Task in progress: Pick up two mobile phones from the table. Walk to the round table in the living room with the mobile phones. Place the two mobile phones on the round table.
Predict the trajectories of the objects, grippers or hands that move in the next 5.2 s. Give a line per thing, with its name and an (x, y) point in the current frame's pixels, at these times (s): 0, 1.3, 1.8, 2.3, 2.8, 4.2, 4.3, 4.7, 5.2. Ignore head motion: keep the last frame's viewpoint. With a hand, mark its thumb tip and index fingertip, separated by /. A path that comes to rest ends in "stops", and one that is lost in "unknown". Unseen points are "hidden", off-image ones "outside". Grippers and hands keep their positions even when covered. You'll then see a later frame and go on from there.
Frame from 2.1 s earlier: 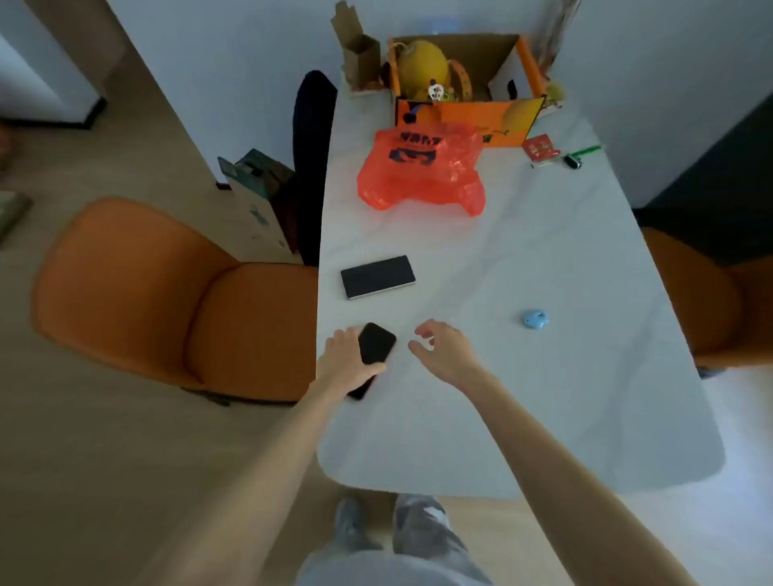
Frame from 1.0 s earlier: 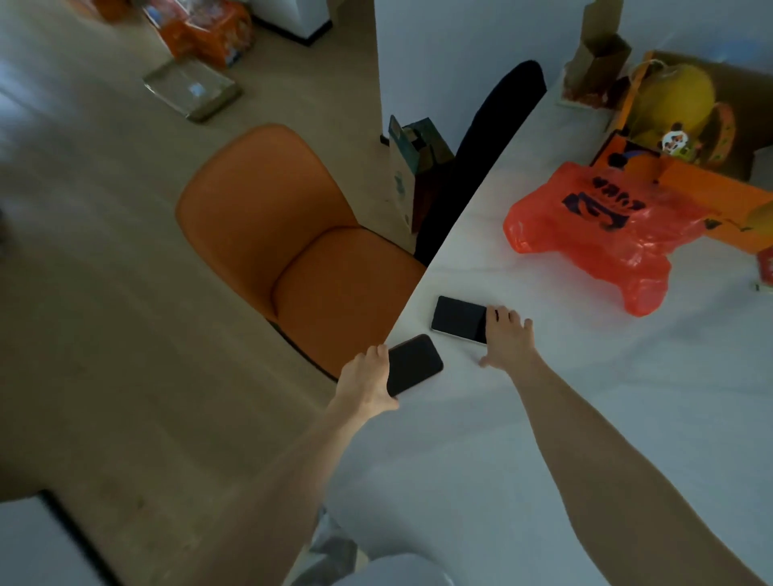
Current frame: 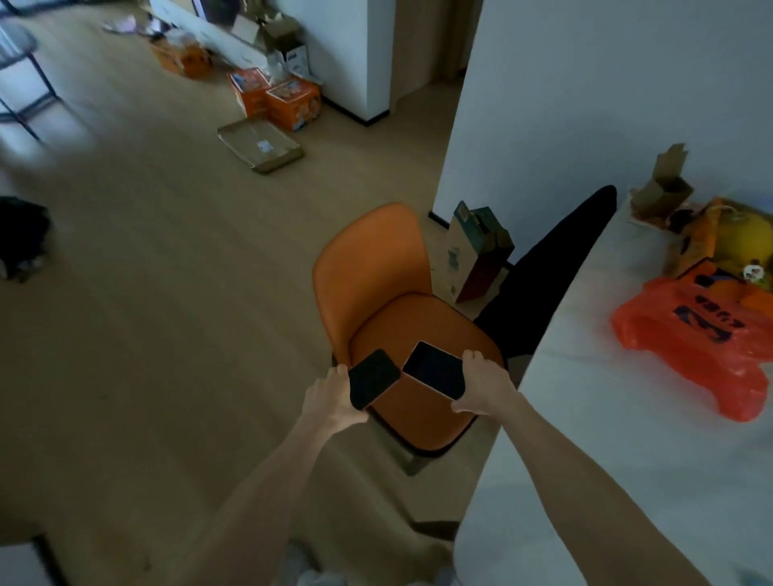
smartphone with rounded dark red case: (367, 381) outside outside outside outside outside outside outside outside
black smartphone with square silver frame: (440, 371) (29, 133) (19, 69) outside outside outside outside outside (10, 43)
left hand: (368, 414)/(347, 379) outside outside outside outside outside outside outside outside
right hand: (449, 410)/(465, 363) (45, 143)/(50, 127) (28, 76)/(35, 65) outside outside outside outside outside (10, 46)/(14, 39)

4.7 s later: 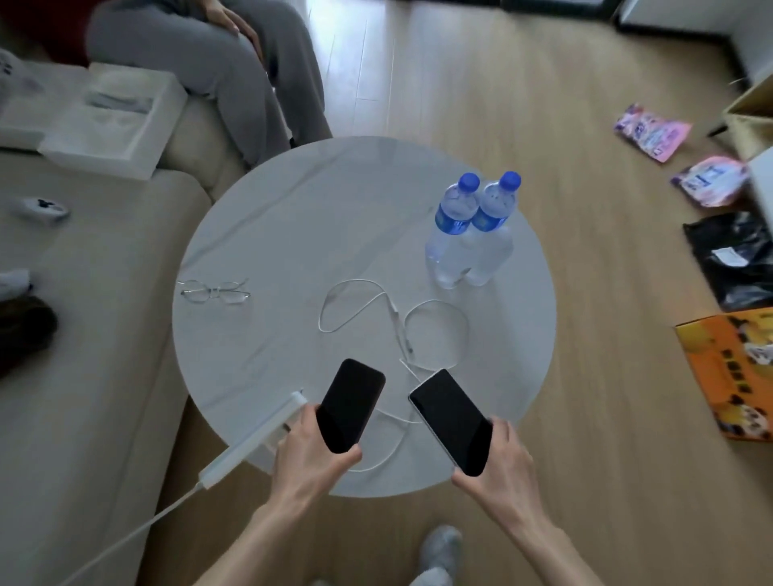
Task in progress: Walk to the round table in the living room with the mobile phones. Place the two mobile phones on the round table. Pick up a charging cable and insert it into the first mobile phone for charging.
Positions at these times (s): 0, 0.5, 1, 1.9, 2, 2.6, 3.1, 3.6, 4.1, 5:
smartphone with rounded dark red case: (348, 407) (384, 421) (454, 445) (414, 382) (417, 386) (430, 411) stops
black smartphone with square silver frame: (453, 422) (484, 400) (484, 410) (484, 456) (484, 454) (482, 448) (471, 453) stops
white charging cable: (411, 361) (411, 361) (411, 361) (411, 361) (411, 361) (411, 361) (411, 361) (402, 374) (405, 404) (415, 520)
left hand: (359, 449)/(328, 413) (384, 466)/(372, 410) (441, 490)/(438, 437) (419, 411)/(395, 370) (422, 414)/(398, 374) (431, 449)/(418, 398) (426, 459)/(411, 404) (402, 445)/(390, 419) (416, 402)/(405, 377) (434, 447)/(425, 450)
right hand: (460, 472)/(483, 430) (485, 434)/(511, 402) (483, 414)/(514, 382) (502, 450)/(499, 402) (505, 442)/(493, 397) (466, 388)/(495, 353) (420, 352)/(429, 333) (411, 317)/(417, 314) (410, 363)/(399, 362) (423, 470)/(420, 496)

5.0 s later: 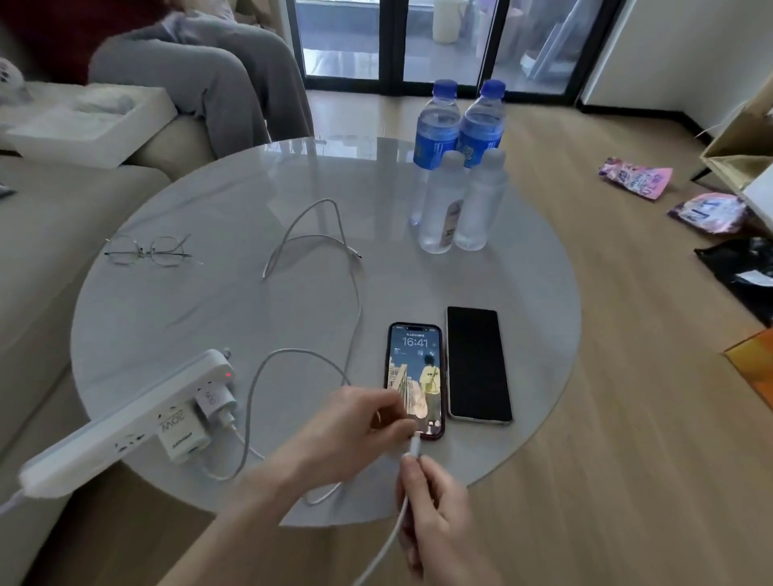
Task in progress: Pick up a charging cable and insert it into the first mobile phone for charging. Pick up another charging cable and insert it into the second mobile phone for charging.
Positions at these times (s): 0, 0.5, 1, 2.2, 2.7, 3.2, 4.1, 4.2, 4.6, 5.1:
black smartphone with square silver frame: (478, 364) (478, 364) (478, 364) (478, 364) (475, 359) (463, 346) (488, 363) stops
white charging cable: (384, 546) (385, 515) (351, 532) (363, 544) (418, 503) stops
white charging cable: (336, 240) (336, 240) (336, 240) (336, 240) (336, 240) (308, 237) (389, 297) (403, 303) (484, 511) (476, 513)
left hand: (420, 424)/(406, 432) (413, 447)/(396, 456) (395, 380)/(463, 371) (429, 387)/(464, 393) (398, 392)/(445, 373) (356, 243)/(370, 233) (486, 249)/(492, 244) (511, 253)/(515, 251) (532, 356)/(523, 365) (459, 389)/(523, 360)
right hand: (399, 451)/(395, 501) (405, 467)/(390, 501) (408, 459)/(418, 487) (425, 439)/(429, 460) (450, 376)/(499, 339) (436, 358)/(481, 315) (461, 283)/(472, 269) (495, 266)/(496, 274) (542, 382)/(544, 398) (498, 434)/(504, 455)

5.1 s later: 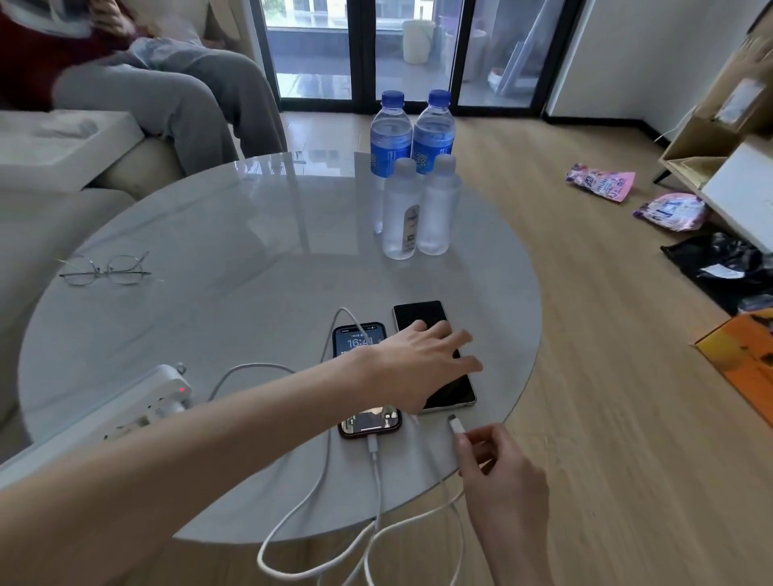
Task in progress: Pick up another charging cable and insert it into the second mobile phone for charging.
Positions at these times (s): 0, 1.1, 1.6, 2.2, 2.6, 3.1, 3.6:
black smartphone with square silver frame: (432, 354) (467, 355) (471, 351) (457, 345) stops
white charging cable: (429, 511) (436, 513) (455, 511) (468, 477) (457, 495) (462, 498) (463, 502)
left hand: (420, 389)/(481, 356) (451, 347)/(474, 300) (446, 369)/(504, 321) (461, 371)/(508, 352) (459, 377)/(509, 352) stops
right hand: (458, 432)/(463, 453) (500, 406)/(501, 423) (515, 406)/(517, 418) (507, 411)/(510, 422) (501, 411)/(504, 420) (498, 407)/(499, 415) (491, 403)/(494, 415)

